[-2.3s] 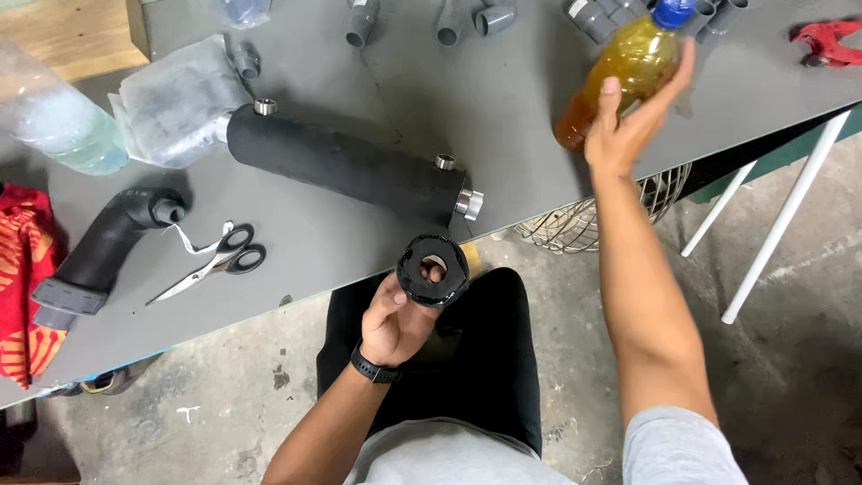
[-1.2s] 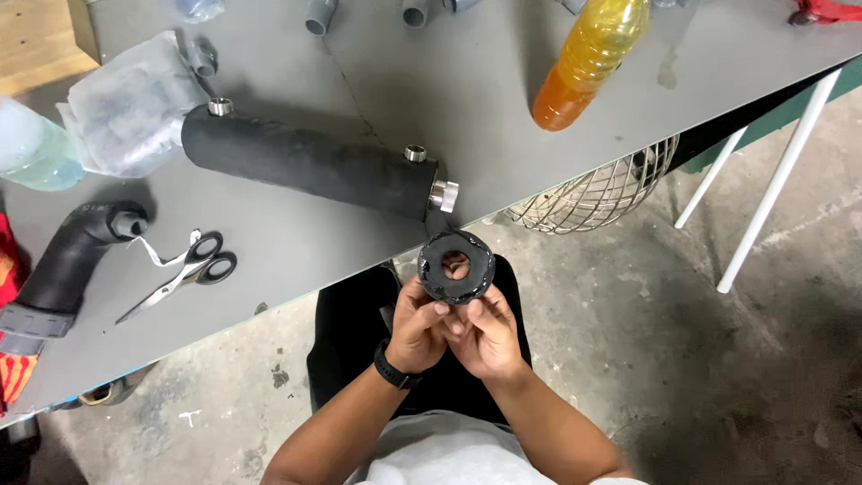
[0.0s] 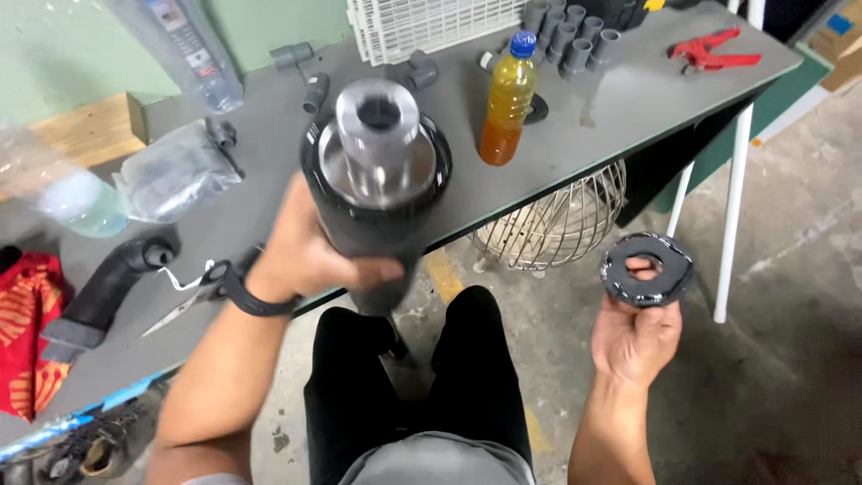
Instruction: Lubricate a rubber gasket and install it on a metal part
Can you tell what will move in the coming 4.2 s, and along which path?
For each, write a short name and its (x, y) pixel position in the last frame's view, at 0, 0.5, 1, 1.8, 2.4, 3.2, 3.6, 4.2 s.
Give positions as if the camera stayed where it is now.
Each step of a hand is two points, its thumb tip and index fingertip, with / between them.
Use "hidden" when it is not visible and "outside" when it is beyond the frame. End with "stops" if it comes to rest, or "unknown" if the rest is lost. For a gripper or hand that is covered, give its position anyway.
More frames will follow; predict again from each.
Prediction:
black rubber ring gasket: (646, 269) (486, 328) (434, 316) (442, 324) (449, 330) (442, 332) (429, 326) (426, 326)
black cylinder with metal fittings: (373, 216) (426, 359) (419, 351) (428, 359) (428, 358) (425, 359) stops
left hand: (409, 269)/(396, 176) (439, 394)/(431, 341) (438, 384)/(431, 330) (450, 394)/(439, 332) (450, 394)/(440, 337) (447, 392)/(436, 342) (441, 386)/(427, 340) (442, 386)/(428, 337)
right hand: (657, 311)/(643, 278) (493, 368)/(492, 342) (444, 369)/(439, 337) (471, 333)/(444, 331) (460, 330)/(457, 335) (453, 338)/(445, 325) (439, 329)/(435, 324) (439, 327)/(429, 325)

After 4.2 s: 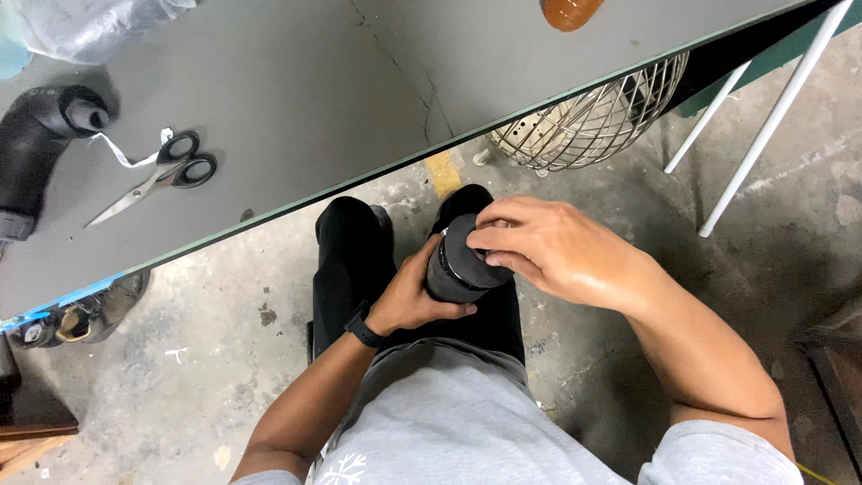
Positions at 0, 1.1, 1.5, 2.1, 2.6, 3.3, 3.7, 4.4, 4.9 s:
black rubber ring gasket: (473, 251) (471, 249) (478, 249) (472, 236) (468, 235) (464, 231) (461, 236) stops
left hand: (471, 310)/(457, 254) (472, 303)/(461, 248) (474, 309)/(460, 252) (473, 300)/(460, 241) (475, 298)/(458, 240) (459, 295)/(426, 210) (449, 248)/(457, 230) (441, 248)/(454, 239) (443, 261)/(454, 250)
right hand: (489, 254)/(476, 250) (486, 243)/(483, 250) (496, 254)/(489, 250) (487, 251)/(480, 235) (491, 250)/(471, 240) (482, 270)/(461, 224) (486, 254)/(482, 238) (480, 250)/(469, 245) (480, 255)/(469, 255)

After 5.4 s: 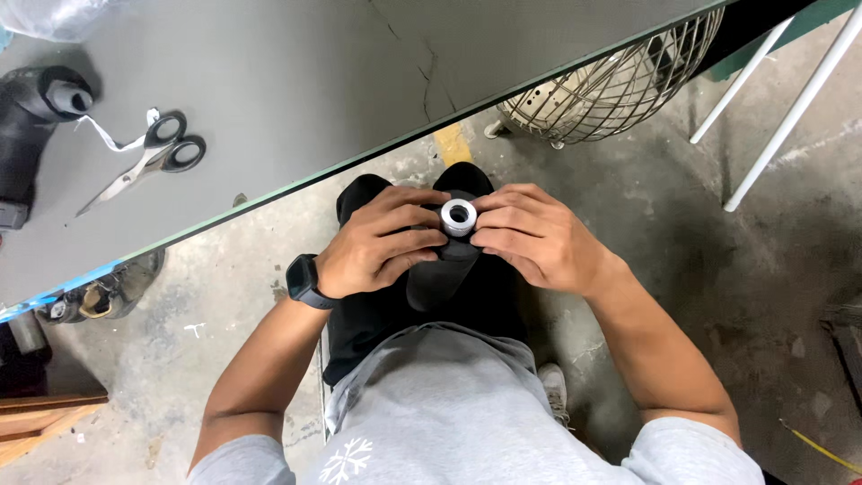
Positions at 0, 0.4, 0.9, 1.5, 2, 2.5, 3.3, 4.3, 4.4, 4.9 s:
left hand: (441, 247)/(447, 240) (438, 245)/(448, 238) (446, 271)/(448, 243) (450, 247)/(449, 234) (449, 247)/(449, 236) (448, 251)/(450, 242) (449, 244)/(449, 236) (456, 263)/(455, 246) (456, 259)/(454, 246) (454, 252)/(454, 240)
right hand: (483, 242)/(471, 242) (483, 243)/(470, 239) (485, 246)/(472, 242) (481, 239)/(469, 233) (482, 238)/(471, 232) (486, 241)/(468, 236) (477, 235)/(468, 231) (485, 234)/(466, 222) (477, 251)/(468, 233) (467, 248)/(466, 237)

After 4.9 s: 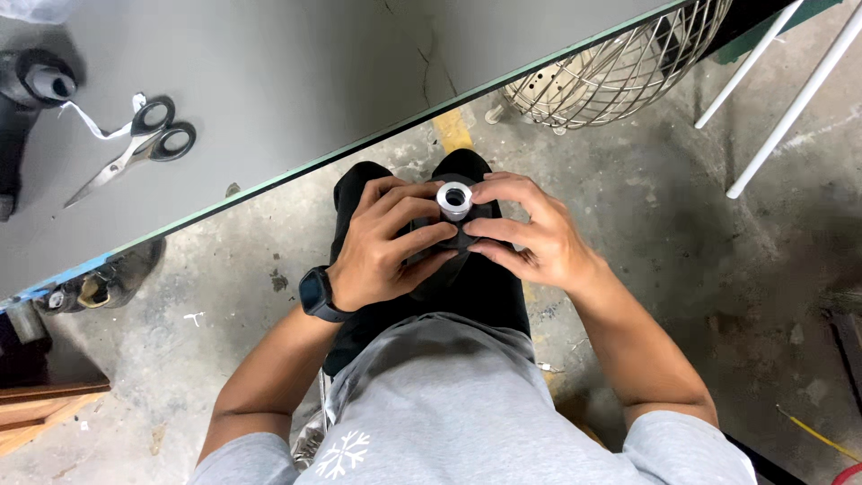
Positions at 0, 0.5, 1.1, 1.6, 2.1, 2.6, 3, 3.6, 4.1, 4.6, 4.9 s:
black rubber ring gasket: (454, 216) (450, 213) (419, 196) (420, 200) (428, 199) (425, 197) (404, 185) (397, 160) (406, 161) (421, 165) (425, 167)
black cylinder with metal fittings: (442, 260) (440, 257) (426, 244) (426, 246) (429, 247) (424, 244) (416, 237) (420, 228) (429, 228) (444, 242) (449, 243)
left hand: (455, 243)/(455, 232) (457, 244)/(454, 229) (433, 230)/(431, 213) (444, 251)/(432, 214) (432, 242)/(429, 221) (443, 235)/(425, 217) (411, 226)/(391, 206) (413, 200)/(407, 159) (437, 210)/(416, 159) (442, 211)/(433, 164) (452, 221)/(440, 165)
right hand: (468, 240)/(467, 229) (466, 245)/(461, 230) (441, 220)/(436, 199) (447, 231)/(436, 205) (455, 233)/(444, 207) (444, 246)/(434, 207) (405, 267)/(413, 192) (395, 257)/(442, 179) (404, 260)/(447, 186) (418, 259)/(431, 197) (423, 256)/(428, 206)

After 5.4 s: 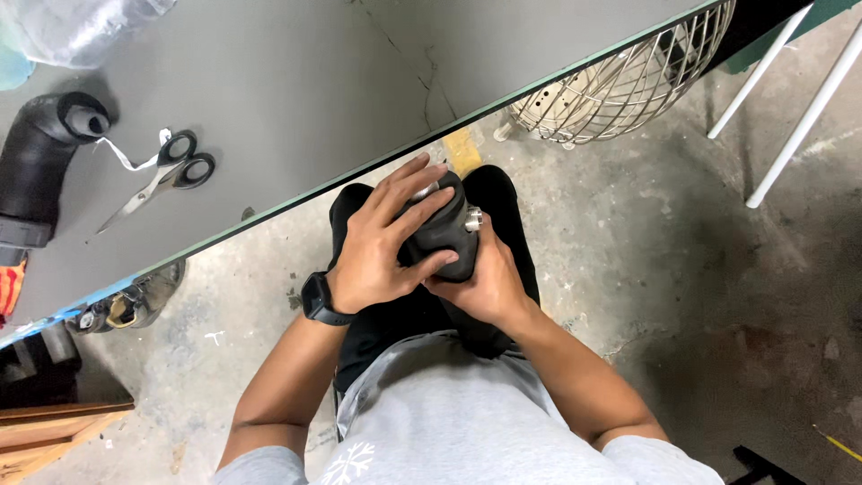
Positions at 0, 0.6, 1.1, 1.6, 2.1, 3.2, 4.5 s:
black rubber ring gasket: (438, 195) (434, 205) (433, 201) (435, 199) (433, 193) (439, 188) (467, 178)
black cylinder with metal fittings: (454, 261) (458, 268) (457, 265) (457, 264) (460, 258) (463, 253) (481, 255)
left hand: (461, 250)/(455, 191) (459, 254)/(461, 196) (454, 253)/(459, 199) (460, 259)/(466, 197) (464, 278)/(460, 189) (462, 284)/(464, 183) (452, 223)/(456, 180)
right hand: (426, 280)/(462, 218) (427, 286)/(440, 212) (426, 268)/(445, 215) (429, 266)/(463, 201) (420, 263)/(439, 206) (427, 262)/(447, 211) (472, 256)/(455, 195)

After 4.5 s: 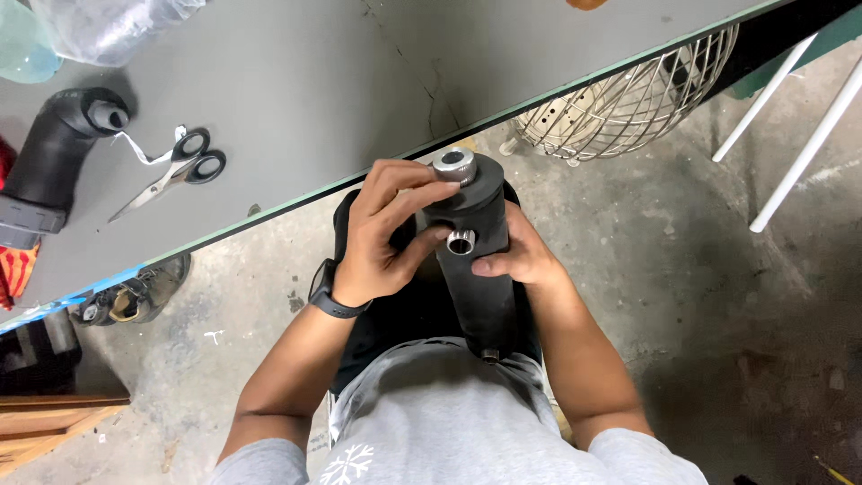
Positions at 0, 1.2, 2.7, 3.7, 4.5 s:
black rubber ring gasket: (465, 182) (447, 173) (450, 169) (455, 168) (465, 159)
black cylinder with metal fittings: (477, 259) (470, 238) (464, 231) (467, 231) (477, 255)
left hand: (449, 225)/(454, 183) (437, 205)/(442, 182) (456, 193)/(452, 170) (457, 184)/(451, 174) (461, 210)/(445, 160)
right hand: (469, 261)/(456, 201) (442, 244)/(456, 178) (438, 238)/(465, 192) (441, 231)/(472, 188) (460, 236)/(455, 195)

